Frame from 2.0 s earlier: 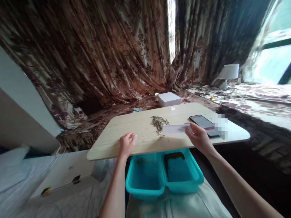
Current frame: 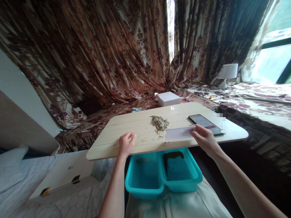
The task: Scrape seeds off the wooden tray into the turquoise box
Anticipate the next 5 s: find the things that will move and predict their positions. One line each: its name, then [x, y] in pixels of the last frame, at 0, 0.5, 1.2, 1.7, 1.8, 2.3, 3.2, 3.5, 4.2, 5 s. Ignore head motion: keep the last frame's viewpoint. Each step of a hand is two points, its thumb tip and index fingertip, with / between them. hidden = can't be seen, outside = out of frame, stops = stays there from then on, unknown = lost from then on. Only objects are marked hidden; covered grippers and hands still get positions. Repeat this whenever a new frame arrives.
white paper card: [180, 134] [179, 134] [177, 131] [174, 130] [173, 131] [172, 130] [178, 132] [178, 132] [176, 132] [175, 128]
right hand: [191, 132]/[187, 129] [190, 133]/[187, 131] [188, 131]/[184, 127] [184, 131]/[180, 127] [183, 131]/[180, 127] [182, 130]/[177, 127] [188, 131]/[185, 128] [188, 133]/[186, 131] [186, 132]/[185, 131] [185, 129]/[181, 125]

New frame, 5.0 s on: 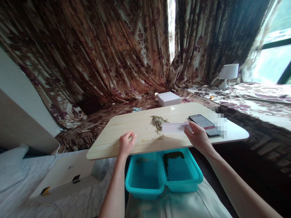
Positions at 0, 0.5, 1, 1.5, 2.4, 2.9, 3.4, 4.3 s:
white paper card: [175, 128] [175, 131] [180, 132] [174, 132] [169, 131] [167, 134] [182, 126] [185, 128]
right hand: [185, 129]/[181, 125] [186, 131]/[182, 128] [191, 132]/[189, 131] [184, 131]/[184, 132] [179, 131]/[178, 131] [176, 129]/[175, 130] [191, 127]/[190, 125] [192, 128]/[192, 128]

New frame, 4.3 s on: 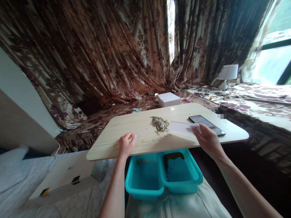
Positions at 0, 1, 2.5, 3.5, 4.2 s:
white paper card: [185, 128] [187, 132] [196, 131] [173, 137] [174, 140]
right hand: [192, 128]/[191, 129] [195, 130]/[196, 133] [205, 127]/[204, 127] [179, 135]/[182, 139] [181, 137]/[182, 137]

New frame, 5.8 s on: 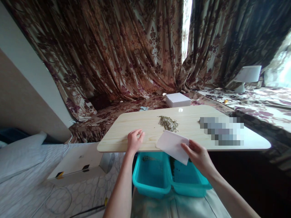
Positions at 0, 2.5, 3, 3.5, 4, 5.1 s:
white paper card: [173, 146] [176, 134] [168, 145] [191, 127] [190, 128] [197, 132]
right hand: [181, 143]/[180, 144] [182, 133]/[181, 132] [177, 140]/[177, 142] [199, 126]/[199, 123] [199, 128]/[197, 124] [208, 130]/[205, 127]

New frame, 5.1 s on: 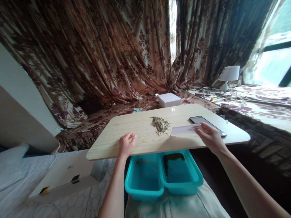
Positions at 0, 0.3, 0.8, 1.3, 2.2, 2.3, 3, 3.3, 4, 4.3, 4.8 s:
right hand: [195, 128]/[193, 125] [193, 128]/[191, 125] [198, 130]/[195, 126] [196, 133]/[196, 132] [196, 132]/[197, 131] [196, 133]/[195, 131] [192, 131]/[191, 129] [191, 129]/[189, 127] [189, 130]/[190, 129] [191, 130]/[191, 130] [194, 131]/[193, 131]

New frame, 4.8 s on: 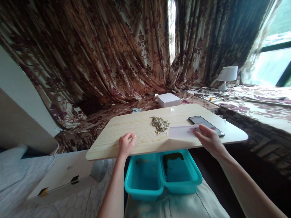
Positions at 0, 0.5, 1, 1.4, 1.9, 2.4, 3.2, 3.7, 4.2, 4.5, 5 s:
white paper card: [183, 132] [186, 140] [185, 128] [184, 128] [184, 129] [185, 132] [188, 133] [179, 128] [178, 128] [177, 128] [174, 129]
right hand: [193, 131]/[192, 130] [193, 134]/[196, 135] [193, 127]/[191, 127] [192, 128]/[191, 126] [192, 128]/[191, 127] [192, 129]/[192, 128] [196, 131]/[196, 130] [186, 125]/[186, 125] [184, 125]/[185, 126] [184, 125]/[184, 126] [182, 126]/[181, 125]

